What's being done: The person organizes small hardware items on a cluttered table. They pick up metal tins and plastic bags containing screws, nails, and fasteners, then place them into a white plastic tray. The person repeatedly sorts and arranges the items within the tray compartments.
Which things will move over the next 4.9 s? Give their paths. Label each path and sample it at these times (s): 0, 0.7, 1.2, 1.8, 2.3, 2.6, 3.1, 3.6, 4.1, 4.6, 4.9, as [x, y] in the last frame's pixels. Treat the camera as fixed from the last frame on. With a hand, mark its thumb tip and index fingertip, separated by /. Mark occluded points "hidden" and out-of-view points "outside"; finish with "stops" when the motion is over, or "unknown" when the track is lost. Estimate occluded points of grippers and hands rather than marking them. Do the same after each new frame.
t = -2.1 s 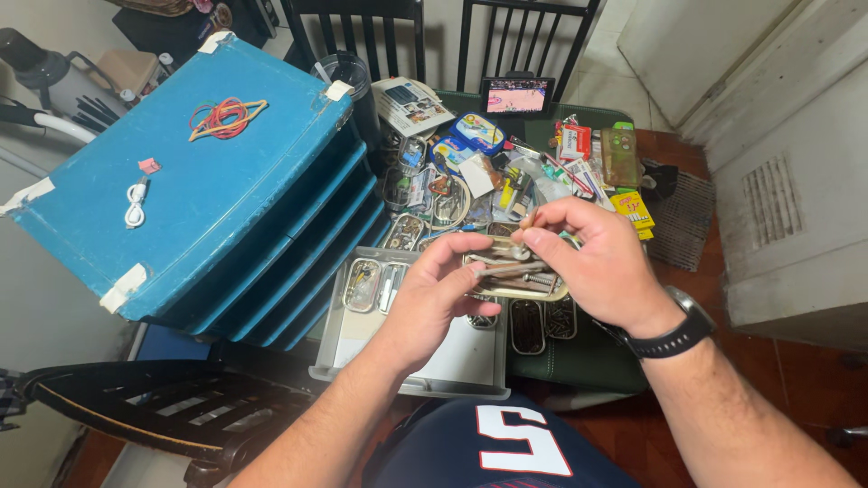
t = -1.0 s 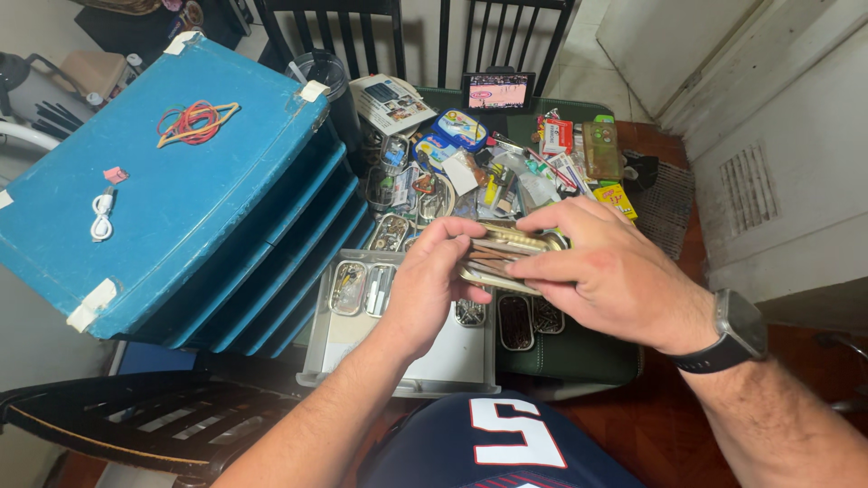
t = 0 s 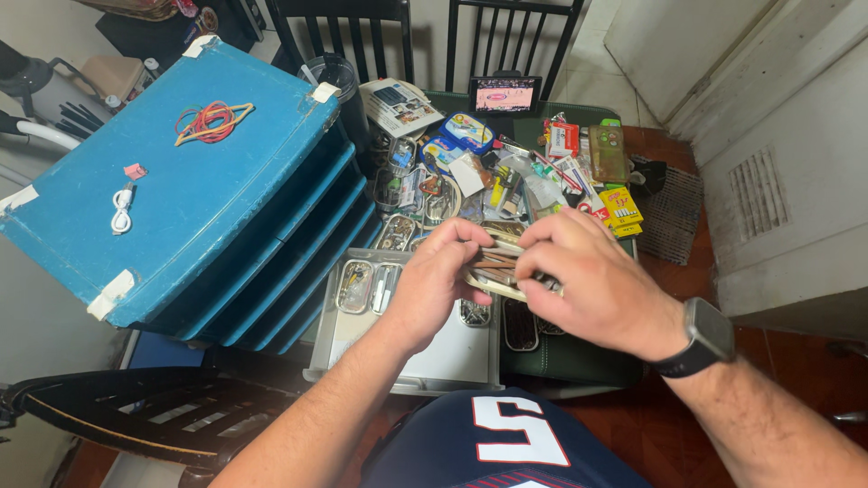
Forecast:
gold rectangular metal tin: [510, 264] [501, 254] [498, 250] [502, 260] [499, 256] [467, 256] [448, 255] [450, 249] [486, 235] [468, 242] [462, 249]
bunch of long nails: [502, 262] [495, 250] [486, 243] [496, 252] [544, 216] [546, 208] [522, 240] [505, 262] [536, 243] [510, 262] [502, 251]
left hand: [470, 244]/[489, 244] [480, 240]/[491, 229] [479, 250]/[484, 211] [483, 267]/[487, 227] [468, 262]/[472, 220] [439, 263]/[442, 224] [415, 260]/[421, 221] [413, 243]/[429, 210] [460, 240]/[452, 235] [438, 247]/[430, 235] [433, 257]/[422, 245]
right hand: [530, 288]/[530, 275] [512, 285]/[500, 277] [494, 275]/[497, 237] [503, 260]/[516, 245] [550, 184]/[539, 190] [553, 179]/[544, 189] [510, 211]/[510, 221] [480, 245]/[483, 254] [507, 233]/[516, 238] [485, 237]/[496, 244] [477, 244]/[486, 251]

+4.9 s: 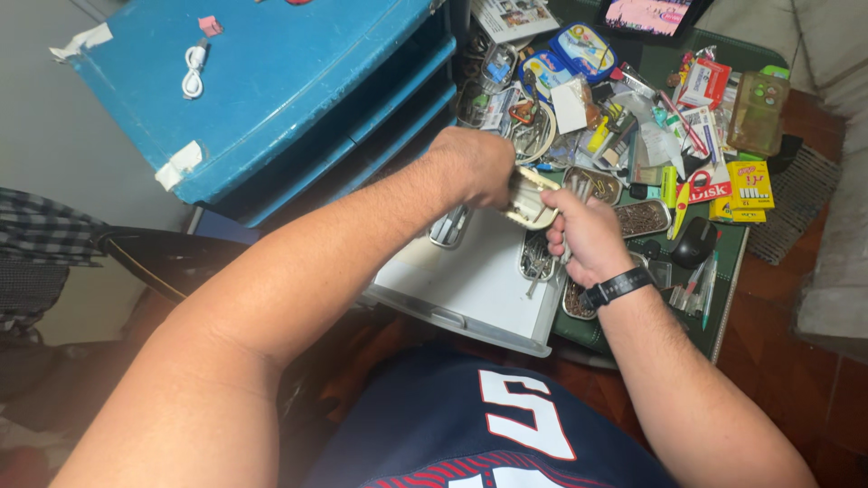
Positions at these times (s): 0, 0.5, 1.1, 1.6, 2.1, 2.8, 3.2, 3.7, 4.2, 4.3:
gold rectangular metal tin: [526, 198] [516, 197] [559, 205] [535, 210] [530, 212] [525, 205] [545, 188] [508, 208] [530, 225] [531, 226]
bunch of long nails: [572, 211] [570, 217] [607, 239] [593, 233] [592, 237] [542, 208] [554, 183] [626, 276] [625, 263] [613, 259]
left hand: [492, 200]/[483, 182] [507, 163]/[497, 166] [421, 195]/[416, 194] [513, 207]/[520, 174] [503, 228]/[515, 163] [517, 219]/[519, 163] [530, 193]/[533, 147] [486, 210]/[486, 176] [507, 206]/[520, 197] [510, 208]/[524, 197]
right hand: [545, 196]/[553, 207] [543, 197]/[547, 209] [583, 205]/[587, 215] [570, 209]/[572, 220] [568, 212]/[562, 221] [534, 213]/[539, 208] [541, 198]/[547, 188] [607, 268]/[617, 276] [630, 237]/[595, 235] [623, 224]/[580, 221]

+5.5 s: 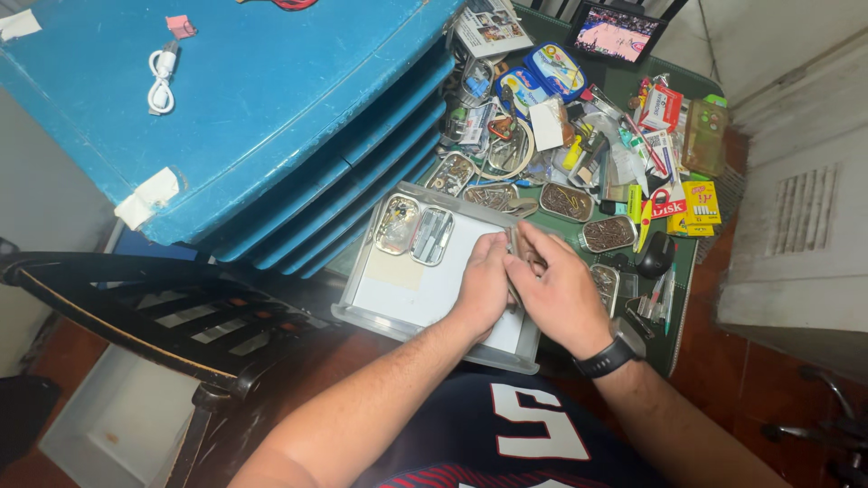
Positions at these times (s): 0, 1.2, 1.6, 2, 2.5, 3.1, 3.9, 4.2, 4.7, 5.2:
gold rectangular metal tin: [514, 264] [455, 250] [494, 285] [466, 300] [490, 285] [523, 274] [558, 287] [549, 283] [517, 286] [490, 311]
bunch of long nails: [515, 258] [452, 249] [488, 281] [462, 297] [485, 283] [509, 267] [555, 284] [545, 281] [515, 282] [489, 309]
small silver screw: [518, 310] [518, 310] [526, 304] [537, 296] [552, 286] hidden hidden hidden hidden hidden
left hand: [499, 236]/[516, 241] [424, 206]/[447, 209] [467, 238]/[483, 241] [452, 252]/[465, 258] [472, 232]/[484, 239] [491, 217]/[506, 224] [556, 237]/[552, 236] [570, 256]/[565, 232] [529, 268]/[511, 234] [493, 304]/[474, 271]
right hand: [513, 261]/[523, 226] [556, 227]/[551, 214] [516, 316]/[509, 291] [537, 320]/[525, 317] [556, 296]/[555, 284] [540, 320]/[543, 294] [575, 305]/[558, 275] [564, 298]/[546, 276] [532, 300]/[517, 281] [499, 329]/[494, 320]

